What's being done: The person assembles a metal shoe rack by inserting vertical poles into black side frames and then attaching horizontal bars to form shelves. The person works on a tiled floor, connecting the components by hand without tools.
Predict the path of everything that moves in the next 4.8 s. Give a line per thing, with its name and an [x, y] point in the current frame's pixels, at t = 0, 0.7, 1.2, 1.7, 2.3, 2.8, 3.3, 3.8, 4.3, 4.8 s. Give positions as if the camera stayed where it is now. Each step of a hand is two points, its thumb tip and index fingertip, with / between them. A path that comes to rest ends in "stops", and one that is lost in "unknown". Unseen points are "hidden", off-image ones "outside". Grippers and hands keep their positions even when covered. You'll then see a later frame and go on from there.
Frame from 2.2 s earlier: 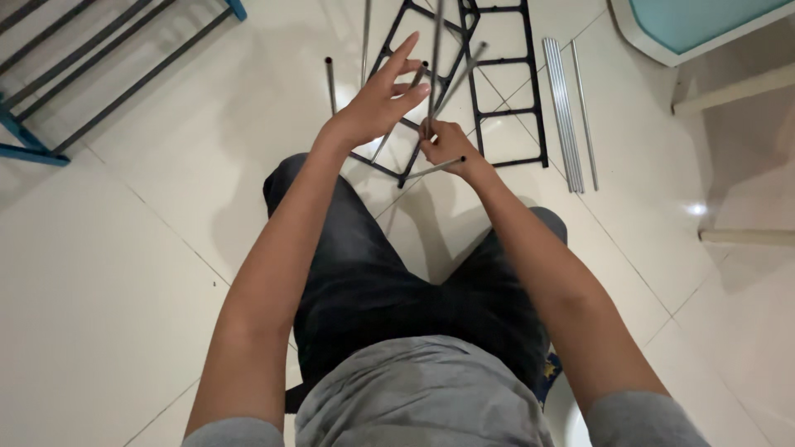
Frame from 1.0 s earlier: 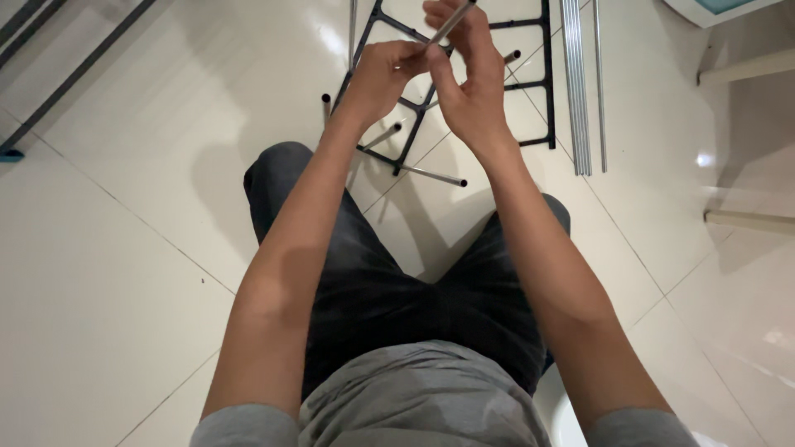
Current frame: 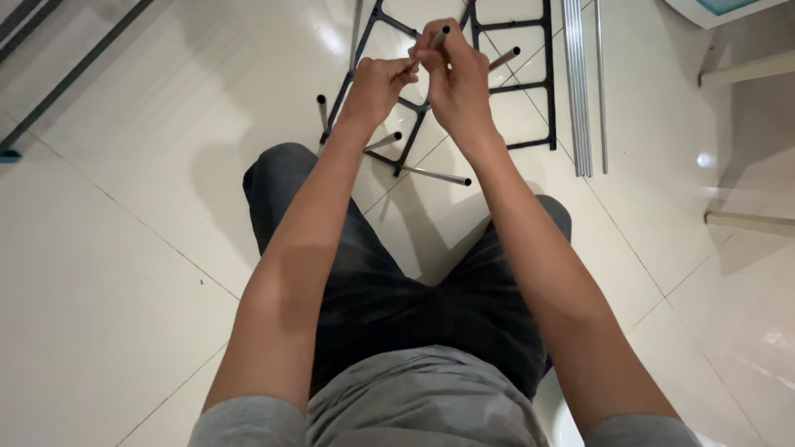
black ladder-shaped side frame: [404, 97] [404, 97] [404, 97] outside [458, 5] [440, 6] stops
black ladder-shaped side frame: [513, 50] [513, 50] [513, 50] [513, 50] [513, 50] [533, 25] outside outside outside outside
silver metal rod: [417, 62] [411, 48] outside outside outside outside outside stops
silver metal rod: [497, 63] [497, 63] [497, 63] [530, 11] outside outside outside stops
left hand: [412, 73]/[417, 61] [401, 66]/[400, 45] [374, 113]/[377, 85] [400, 84]/[393, 86] [398, 103]/[393, 105] [390, 94]/[381, 95] [388, 92]/[362, 91] [444, 47]/[442, 3] [457, 40]/[455, 21] outside
right hand: [425, 46]/[424, 40] [426, 28]/[426, 15] [440, 139]/[425, 106] [434, 111]/[433, 111] [446, 104]/[437, 101] [491, 121]/[510, 103] [527, 78]/[538, 69] [707, 12]/[703, 18] outside outside

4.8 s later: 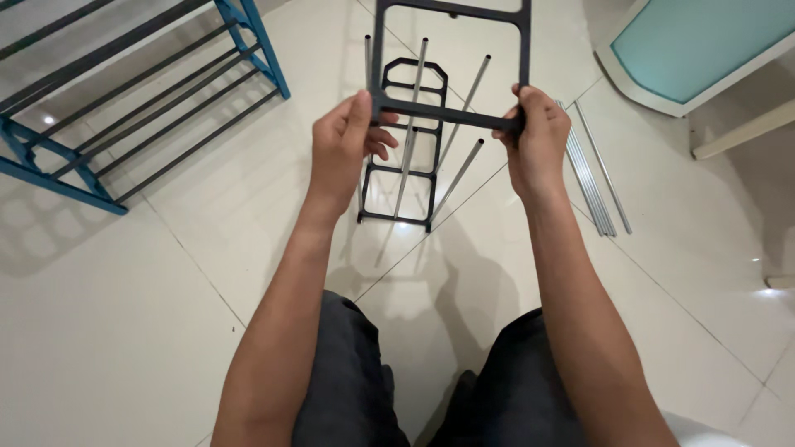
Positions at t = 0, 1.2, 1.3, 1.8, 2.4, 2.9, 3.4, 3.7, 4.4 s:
black ladder-shaped side frame: [452, 25] [426, 56] [425, 57] [425, 59] [426, 63] [428, 65] [425, 69] stops
left hand: [363, 97]/[387, 105] [353, 102]/[353, 90] [352, 101]/[354, 93] [349, 101]/[352, 94] [350, 101]/[355, 93] [349, 99]/[361, 95] [346, 101]/[354, 93] [350, 106]/[352, 97] [344, 101]/[348, 93]
right hand: [529, 89]/[509, 90] [489, 116]/[485, 107] [488, 117]/[484, 109] [490, 111]/[483, 110] [493, 107]/[483, 104] [495, 107]/[486, 105] [497, 108]/[488, 105] [499, 111]/[491, 106] [493, 113]/[487, 107]

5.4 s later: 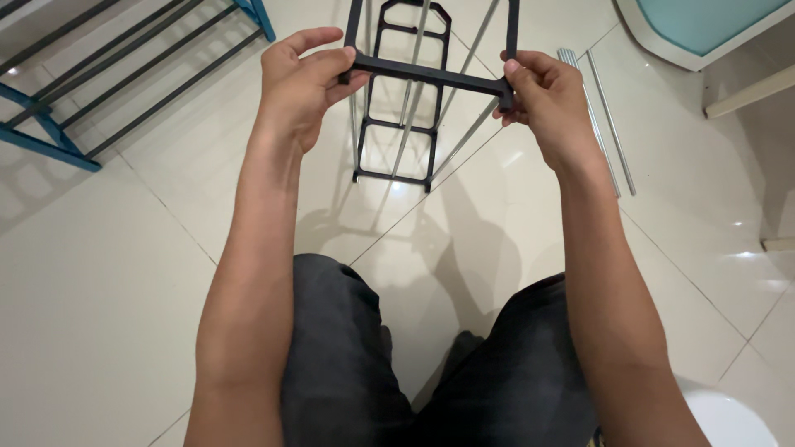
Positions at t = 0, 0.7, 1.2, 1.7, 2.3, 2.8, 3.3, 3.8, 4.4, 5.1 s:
black ladder-shaped side frame: [432, 25] [436, 24] [438, 27] [434, 21] outside outside outside outside outside outside
left hand: [347, 52]/[339, 34] [348, 53]/[332, 34] [350, 51]/[329, 36] [423, 85]/[432, 51] [427, 78]/[431, 66] [430, 86]/[423, 78] [423, 75]/[420, 72] [425, 82]/[421, 70] [429, 84]/[424, 80] [428, 84]/[428, 71]
right hand: [510, 64]/[503, 60] [513, 54]/[510, 43] [517, 50]/[514, 37] [513, 51]/[507, 42] [510, 52]/[507, 39] [511, 47]/[502, 38] [519, 61]/[496, 57] [514, 64]/[494, 77] [508, 68]/[500, 82] [506, 87]/[495, 96]

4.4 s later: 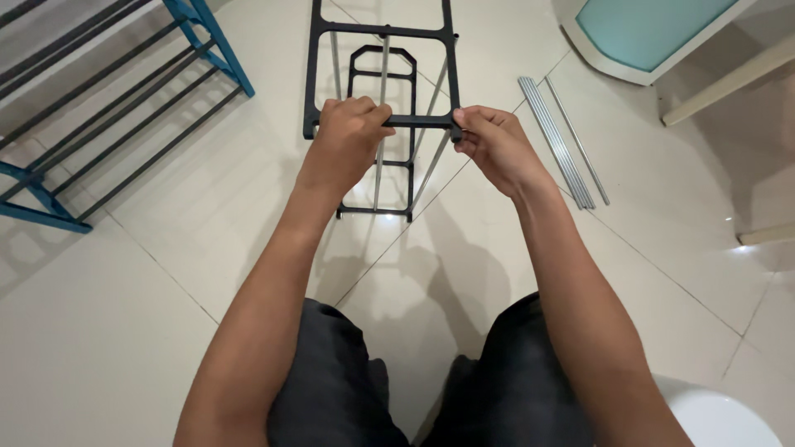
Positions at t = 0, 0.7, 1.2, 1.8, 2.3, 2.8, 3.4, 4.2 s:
black ladder-shaped side frame: [383, 30] [384, 37] [386, 39] [385, 45] [388, 51] [387, 46] [388, 37] [399, 71]
left hand: [390, 129]/[384, 126] [388, 130]/[386, 119] [391, 129]/[388, 124] [387, 127]/[384, 118] [388, 127]/[388, 116] [385, 124]/[385, 113] [441, 131]/[433, 109] [441, 125]/[445, 122]
right hand: [458, 108]/[453, 120] [460, 123]/[451, 133] [472, 114]/[453, 129] [458, 128]/[456, 141] [469, 115]/[449, 131] [450, 115]/[441, 129] [451, 119]/[429, 129] [448, 136]/[433, 135]

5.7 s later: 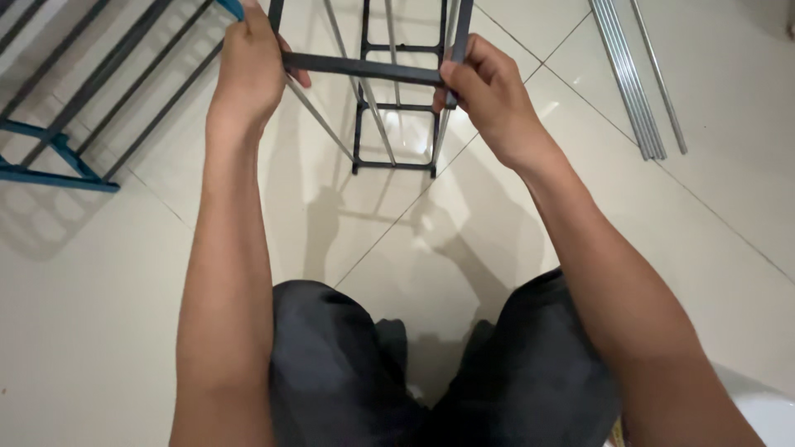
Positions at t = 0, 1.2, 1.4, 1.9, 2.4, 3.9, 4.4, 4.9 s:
black ladder-shaped side frame: [400, 56] [400, 56] [400, 56] [400, 56] outside [593, 9] [567, 49] [565, 60]
black ladder-shaped side frame: [366, 31] outside outside outside [366, 8] [362, 50] [322, 79] [296, 88]
silver metal rod: [393, 43] [393, 43] [393, 43] [393, 43] outside [472, 48] [417, 72] [417, 75]
silver metal rod: [450, 31] [450, 31] [450, 31] [450, 31] hidden [496, 66] [457, 85] [457, 93]
left hand: outside/[289, 70] [273, 25]/[307, 77] [272, 22]/[306, 74] [271, 36]/[275, 48] [270, 57]/[268, 77] [363, 119]/[369, 122] [356, 126]/[352, 112] [360, 132]/[350, 118]
right hand: [452, 66]/[450, 78] [359, 70]/[392, 101] [353, 83]/[390, 107] outside [472, 64]/[491, 66] [471, 72]/[464, 79] [464, 74]/[470, 75] [452, 84]/[475, 89]

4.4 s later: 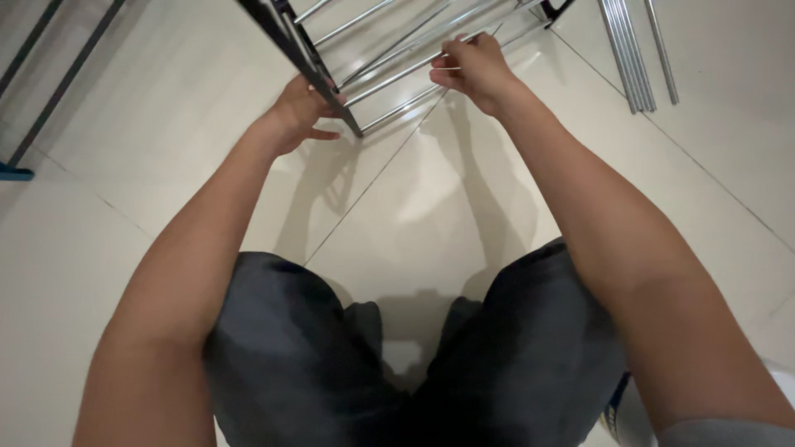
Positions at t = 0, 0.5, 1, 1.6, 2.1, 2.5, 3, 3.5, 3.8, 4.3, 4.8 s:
black ladder-shaped side frame: [555, 12] [551, 24] [628, 49] [625, 45] [660, 54] [635, 27] [695, 175] [698, 176] [698, 122] [694, 79] [686, 80]
black ladder-shaped side frame: [298, 50] [271, 59] [289, 77] [316, 75] [337, 93] [335, 61] [331, 58] [321, 49] [308, 49] [320, 44] [314, 47]
silver metal rod: [397, 43] [400, 47] [452, 57] [444, 59] [468, 50] [460, 48] [520, 143] [509, 140] [521, 111] [507, 75] [499, 83]
silver metal rod: [441, 56] [447, 63] [507, 81] [503, 85] [516, 103] [502, 86] [496, 180] [489, 186] [489, 157] [480, 144] [473, 145]
left hand: [338, 101]/[331, 86] [341, 107]/[330, 93] [358, 116]/[356, 99] [356, 127]/[355, 99] [367, 142]/[372, 134] [358, 132]/[365, 124] [355, 142]/[368, 120] [379, 79]/[379, 90] [367, 70]/[368, 81] [359, 68]/[359, 77] [351, 72]/[356, 85]
right hand: [448, 44]/[454, 45] [437, 54]/[460, 59] [377, 125]/[370, 117] [378, 130]/[377, 125] [382, 151]/[383, 148] [385, 135]/[383, 133] [381, 150]/[386, 154] [419, 126]/[416, 101] [434, 108]/[416, 93] [423, 81]/[396, 58] [416, 92]/[388, 69]

